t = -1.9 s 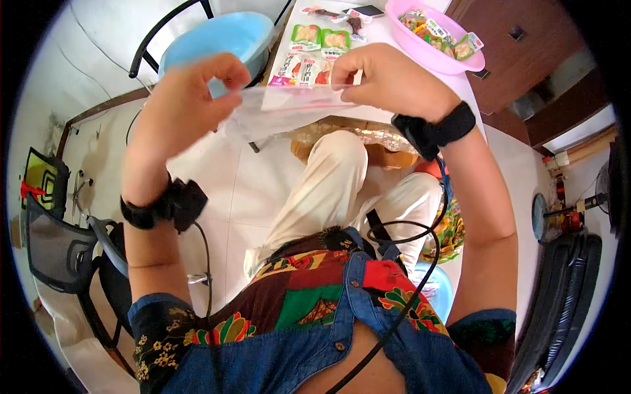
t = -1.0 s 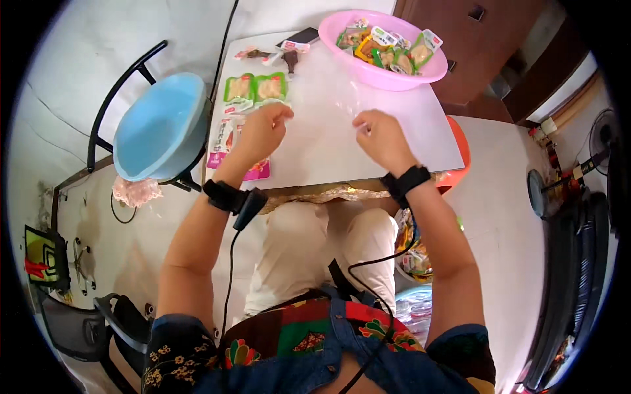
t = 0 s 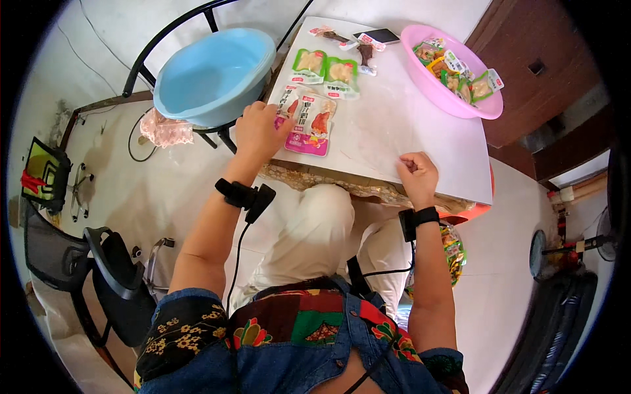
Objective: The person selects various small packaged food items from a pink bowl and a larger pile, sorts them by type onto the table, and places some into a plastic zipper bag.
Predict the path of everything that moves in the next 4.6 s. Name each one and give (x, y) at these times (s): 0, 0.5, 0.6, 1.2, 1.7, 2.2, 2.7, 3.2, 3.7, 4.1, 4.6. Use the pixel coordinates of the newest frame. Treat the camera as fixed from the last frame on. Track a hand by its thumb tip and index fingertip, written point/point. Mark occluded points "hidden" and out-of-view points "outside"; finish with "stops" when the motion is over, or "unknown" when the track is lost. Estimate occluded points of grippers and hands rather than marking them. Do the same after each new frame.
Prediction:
clear plastic zipper bag: (380, 133) (374, 128) (371, 128) (373, 129) (373, 132) (386, 131) (387, 130) (394, 128) (382, 129) (382, 127) (387, 129)
pink and white snack packet: (313, 125) (313, 122) (307, 120) (356, 191) (357, 144) (367, 139) (379, 121) (382, 105) stops
pink and white snack packet: (286, 106) (286, 106) (286, 106) (286, 106) (286, 106) (286, 106) (286, 106) (286, 106) (286, 106) (294, 109) (321, 163)
left hand: (293, 124)/(276, 114) (299, 127)/(287, 125) (286, 127)/(281, 124) (330, 183)/(336, 175) (342, 157)/(333, 139) (342, 163)/(342, 133) (359, 138)/(371, 123) (369, 128)/(370, 124) (334, 132)/(326, 105) (291, 122)/(270, 111) (299, 166)/(298, 160)

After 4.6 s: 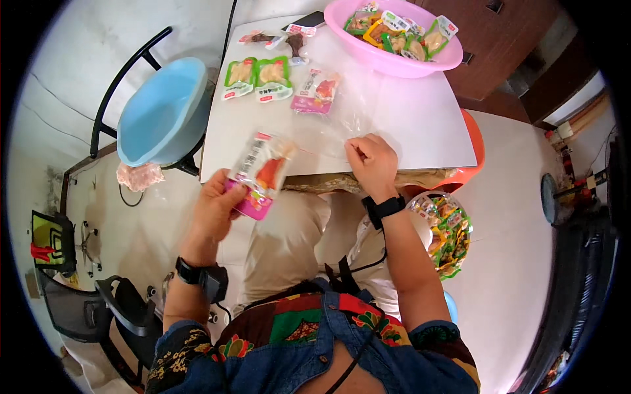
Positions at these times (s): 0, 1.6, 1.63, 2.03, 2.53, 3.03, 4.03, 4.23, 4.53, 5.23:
clear plastic zipper bag: (330, 116) (334, 108) (333, 108) (336, 107) (319, 110) (318, 118) (318, 114) (316, 111) (318, 112) (323, 106)
pink and white snack packet: (260, 174) (366, 108) (364, 108) (367, 95) (345, 97) stops
green snack packet: (240, 78) (240, 78) (240, 78) (240, 78) (240, 78) (240, 78) (224, 141) (270, 186) (312, 148) (340, 100)
left hand: (245, 181)/(244, 175) (338, 141)/(351, 117) (339, 139)/(352, 115) (347, 131)/(352, 103) (337, 137)/(335, 105) (277, 135)/(276, 133) (210, 159)/(213, 148) (249, 202)/(257, 189) (300, 167)/(306, 152) (325, 117)/(330, 117)
right hand: (351, 145)/(353, 146) (353, 147)/(352, 141) (353, 147)/(353, 141) (352, 151)/(352, 144) (338, 155)/(338, 151) (345, 156)/(345, 153) (342, 147)/(344, 147) (340, 144)/(342, 143) stops

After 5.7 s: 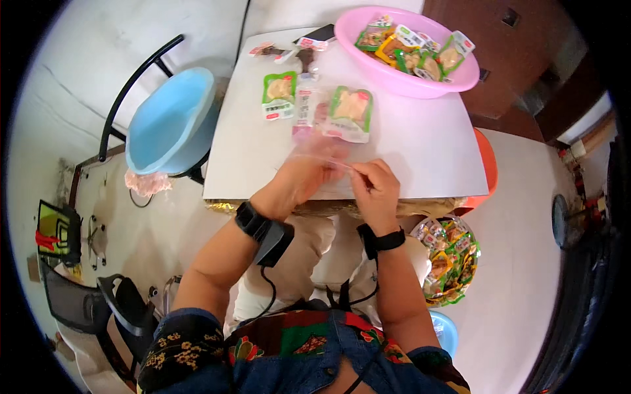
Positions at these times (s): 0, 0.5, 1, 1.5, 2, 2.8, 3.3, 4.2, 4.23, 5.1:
clear plastic zipper bag: (327, 128) (324, 140) (324, 139) (324, 139) (323, 135) (323, 134) (325, 133) (322, 137) (321, 137) (313, 166)
green snack packet: (279, 96) (279, 96) (264, 89) (269, 210) (312, 166) (313, 119) (312, 113) (321, 106) stops
left hand: (335, 146)/(342, 141) (274, 108)/(256, 109) (265, 96)/(260, 97) (246, 223)/(252, 194) (304, 188)/(305, 160) (315, 144)/(305, 120) (311, 145)/(313, 130) (285, 180)/(276, 170) (285, 175)/(275, 163) (272, 202)/(274, 185)
right hand: (352, 173)/(352, 167) (352, 173)/(353, 172) (351, 172)/(352, 170) (347, 168)/(350, 167) (348, 168)/(349, 166) (345, 171)/(346, 169) (344, 173)/(345, 170) (347, 177)/(349, 175) (348, 176)/(350, 174) (352, 216)/(356, 210)

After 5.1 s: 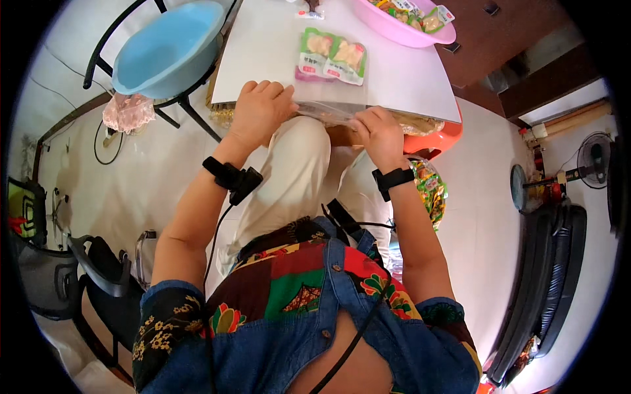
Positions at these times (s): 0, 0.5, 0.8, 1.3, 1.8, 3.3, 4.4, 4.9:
clear plastic zipper bag: (328, 77) (330, 76) (325, 104) (318, 117) (316, 114) (322, 112) (433, 215) (404, 287)
green snack packet: (347, 60) (347, 60) (345, 90) (338, 106) (341, 99) (339, 104) hidden hidden
green snack packet: (315, 52) (315, 52) (309, 81) (299, 97) (302, 96) (299, 95) hidden hidden
left hand: (285, 108)/(291, 91) (285, 107)/(289, 96) (275, 132)/(273, 128) (275, 132)/(278, 134) (279, 133)/(280, 131) (286, 113)/(282, 115) (350, 131)/(361, 113) (312, 102)/(314, 96)
right hand: (357, 124)/(361, 119) (361, 118)/(364, 108) (367, 148)/(371, 142) (350, 147)/(358, 126) (316, 137)/(319, 132) (366, 128)/(364, 127) (452, 227)/(453, 221) (409, 294)/(411, 295)

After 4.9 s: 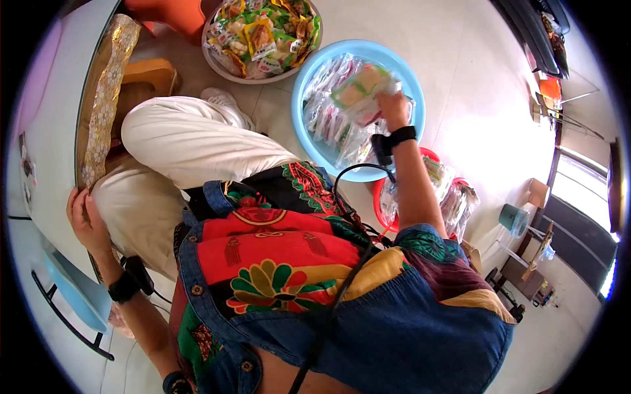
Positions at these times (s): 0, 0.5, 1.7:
clear plastic zipper bag: (367, 94) (362, 132) hidden
right hand: (379, 94)/(385, 90) (368, 124)/(372, 121) (350, 119)/(356, 110)

